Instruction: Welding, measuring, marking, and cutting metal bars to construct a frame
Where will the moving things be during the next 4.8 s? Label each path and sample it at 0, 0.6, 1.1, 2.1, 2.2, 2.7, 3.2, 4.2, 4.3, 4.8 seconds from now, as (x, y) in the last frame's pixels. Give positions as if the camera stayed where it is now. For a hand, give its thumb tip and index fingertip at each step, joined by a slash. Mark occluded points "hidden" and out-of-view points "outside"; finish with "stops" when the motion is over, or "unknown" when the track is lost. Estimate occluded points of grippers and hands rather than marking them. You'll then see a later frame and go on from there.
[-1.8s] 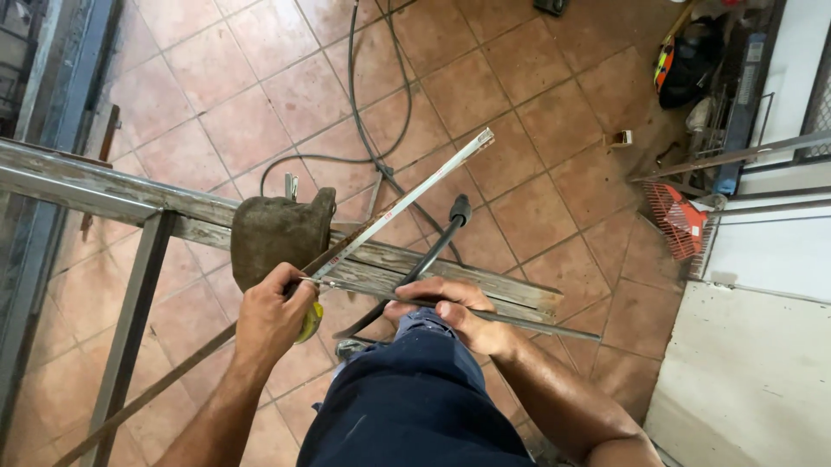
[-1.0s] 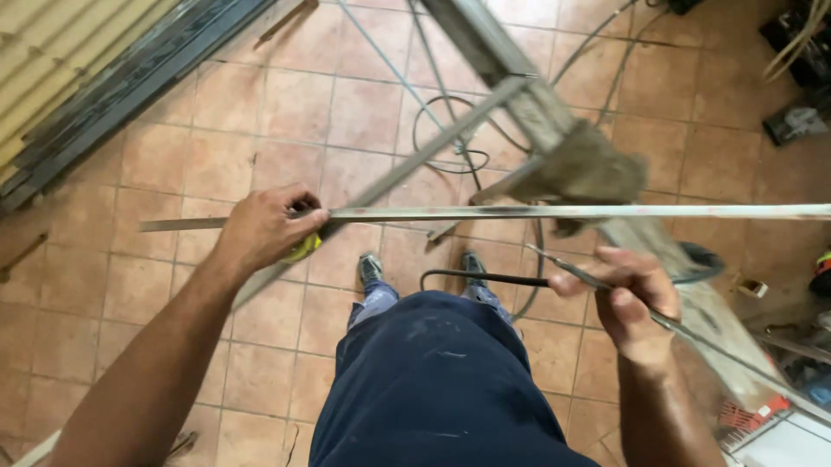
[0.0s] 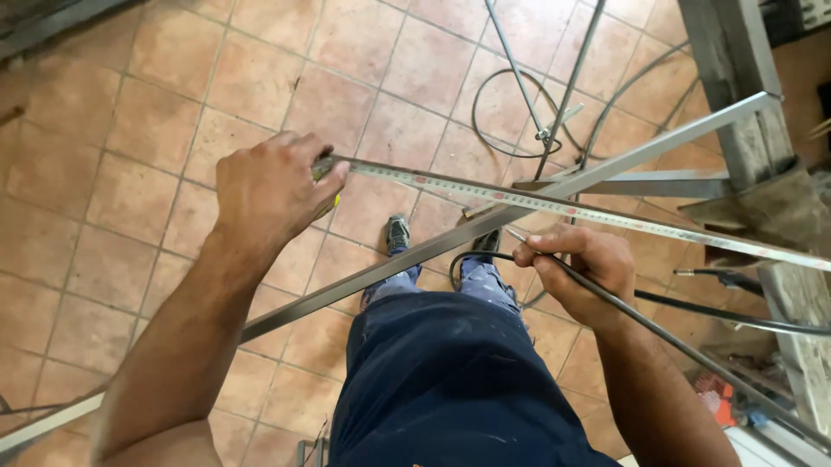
yellow tape measure: (326, 182) (335, 163) (340, 167) (339, 184) (338, 184) (336, 187) (337, 189) (337, 190) (336, 191) (392, 266)
pointed steel scribing rod: (669, 337) (576, 287) (549, 242) (536, 253) (536, 255) (540, 241) (538, 268) (545, 253) (544, 262) (585, 254)
long rusty flat metal bar: (571, 213) (550, 208) (539, 210) (546, 215) (545, 214) (550, 215) (550, 218) (554, 221) (554, 222) (613, 219)
left hand: (348, 172)/(331, 159) (324, 155)/(314, 171) (332, 164)/(321, 178) (343, 169)/(324, 181) (342, 168)/(323, 180) (340, 170)/(322, 182) (339, 171)/(323, 183) (339, 173)/(319, 188) (338, 174)/(318, 188) (350, 213)/(339, 205)
right hand: (529, 259)/(526, 244) (422, 213)/(427, 200) (403, 193)/(409, 191) (408, 195)/(407, 195) (409, 194)/(407, 195) (408, 202)/(406, 202) (408, 201)/(406, 201) (406, 199)/(406, 199) (405, 201)/(405, 201) (458, 223)/(465, 215)

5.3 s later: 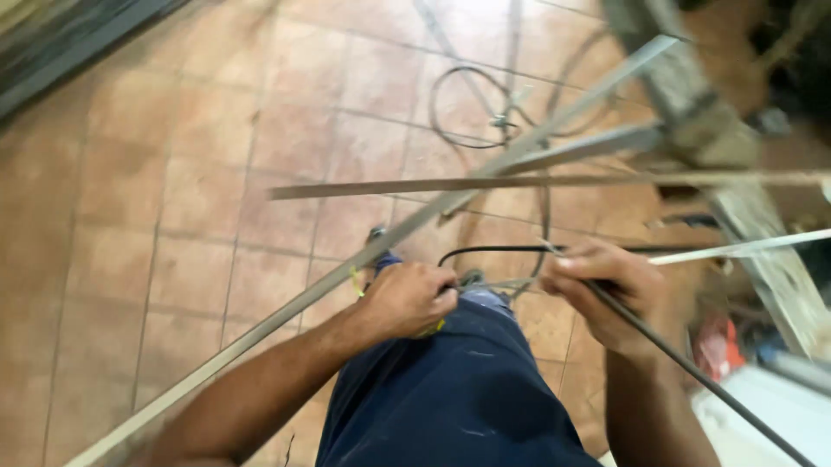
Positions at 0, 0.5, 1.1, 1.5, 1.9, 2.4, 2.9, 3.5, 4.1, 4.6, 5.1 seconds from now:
yellow tape measure: (434, 323) (531, 403) (319, 307) (289, 254) (265, 245) (250, 207) (258, 208) (259, 212) (257, 213) (253, 212) (329, 263)
pointed steel scribing rod: (675, 353) outside (563, 276) (507, 200) (495, 175) (476, 198) (461, 198) (451, 209) (471, 203) (478, 183) (564, 307)
long rusty flat metal bar: (571, 180) (571, 180) (571, 180) (571, 180) (571, 180) (562, 197) (563, 202) (561, 204) (562, 203) (562, 204) (587, 168)
left hand: (456, 293)/(452, 292) (517, 354)/(516, 337) (401, 283)/(401, 272) (361, 243)/(365, 229) (323, 221)/(344, 238) (308, 177)/(336, 211) (313, 184)/(332, 209) (313, 189)/(333, 212) (313, 191)/(331, 212) (311, 188)/(330, 218) (400, 259)/(411, 251)
right hand: (554, 285)/(556, 270) (663, 333)/(650, 319) (431, 298)/(436, 278) (379, 251)/(382, 237) (384, 210)/(382, 197) (350, 195)/(363, 190) (348, 189)/(360, 188) (346, 194)/(360, 195) (348, 193)/(362, 193) (343, 199)/(359, 201) (412, 272)/(421, 269)

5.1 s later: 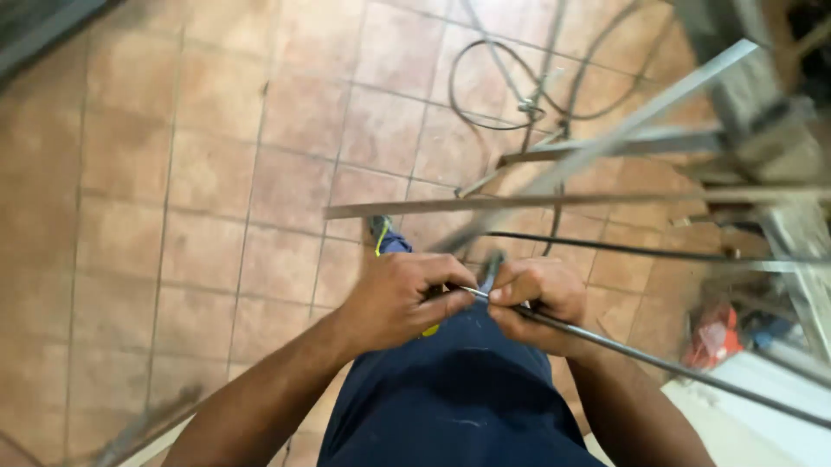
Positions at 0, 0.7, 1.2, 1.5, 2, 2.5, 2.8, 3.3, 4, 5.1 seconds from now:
yellow tape measure: (430, 320) outside outside outside outside outside hidden hidden hidden hidden
pointed steel scribing rod: (656, 362) outside outside outside outside hidden hidden hidden hidden hidden
long rusty flat metal bar: (597, 198) (597, 198) (597, 198) (597, 198) (597, 198) (597, 198) (597, 198) (597, 198) (615, 243) outside
left hand: (475, 294)/(484, 285) outside (830, 447)/(825, 455) outside outside outside outside outside outside/(802, 365) outside
right hand: (487, 309)/(495, 305) outside outside outside outside outside outside outside (828, 240)/(829, 245) outside

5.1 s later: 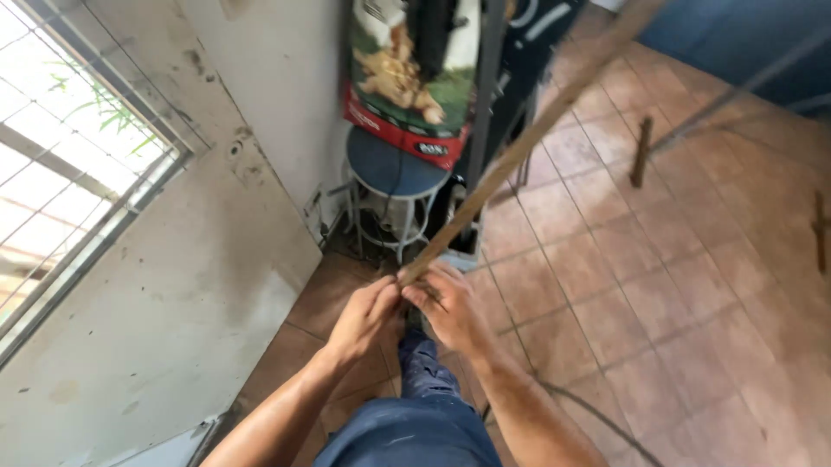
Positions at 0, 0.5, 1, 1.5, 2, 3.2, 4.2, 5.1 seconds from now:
long rusty flat metal bar: (526, 143) (516, 65) (460, 83) (564, 152) outside outside (616, 349) (565, 351)
black corded angle grinder: (432, 32) outside outside (611, 160) outside outside outside outside
left hand: (395, 286)/(401, 299) (393, 192)/(386, 221) (363, 193)/(357, 217) (416, 223)/(398, 242) outside outside (587, 348)/(560, 354) (570, 357)/(534, 361)
right hand: (404, 284)/(405, 268) (424, 46)/(450, 22) (419, 40)/(464, 10) (516, 288)/(563, 262) outside outside outside outside

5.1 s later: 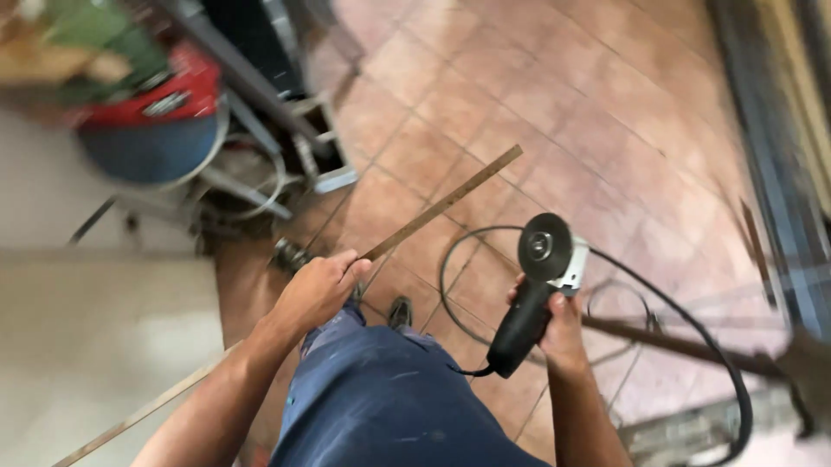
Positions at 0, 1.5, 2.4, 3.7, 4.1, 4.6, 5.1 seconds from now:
long rusty flat metal bar: (351, 266) (589, 312) (585, 309) (591, 306) (584, 300) stops
black corded angle grinder: (535, 298) outside outside outside outside outside outside
left hand: (372, 260)/(354, 279) (615, 403)/(580, 358) (614, 401)/(580, 361) (609, 402)/(580, 360) (606, 399)/(580, 358) (611, 398)/(584, 362) (614, 401)/(585, 366)
right hand: (557, 286)/(540, 269) outside outside outside outside outside outside

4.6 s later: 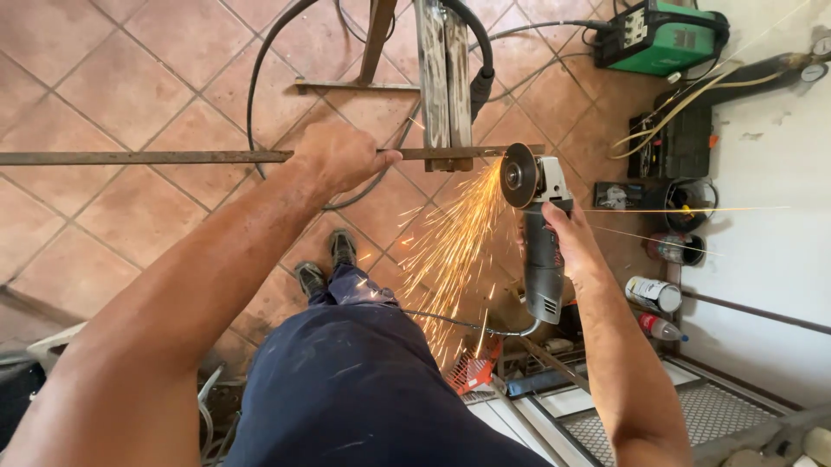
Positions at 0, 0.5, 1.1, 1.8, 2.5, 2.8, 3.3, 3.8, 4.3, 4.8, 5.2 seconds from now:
long rusty flat metal bar: (273, 157) (271, 152) (269, 154) (276, 157) (300, 149) (295, 148) (285, 147) stops
black corded angle grinder: (543, 233) (544, 229) (551, 160) (555, 168) (543, 235) (542, 234) (542, 233) (544, 224) (542, 229) (540, 233) (537, 237)
left hand: (397, 154)/(360, 162) (398, 155)/(364, 164) (400, 149)/(367, 162) (451, 146)/(411, 166) (464, 147)/(420, 159) (457, 146)/(409, 162) stops
right hand: (530, 203)/(536, 189) (533, 202)/(546, 181) (581, 131)/(555, 127) (570, 143)/(565, 138) (523, 206)/(544, 183) (524, 207)/(543, 184) (523, 205)/(536, 185) (528, 196)/(536, 180) (527, 201)/(538, 181) (520, 208)/(535, 188) (518, 218)/(535, 201)

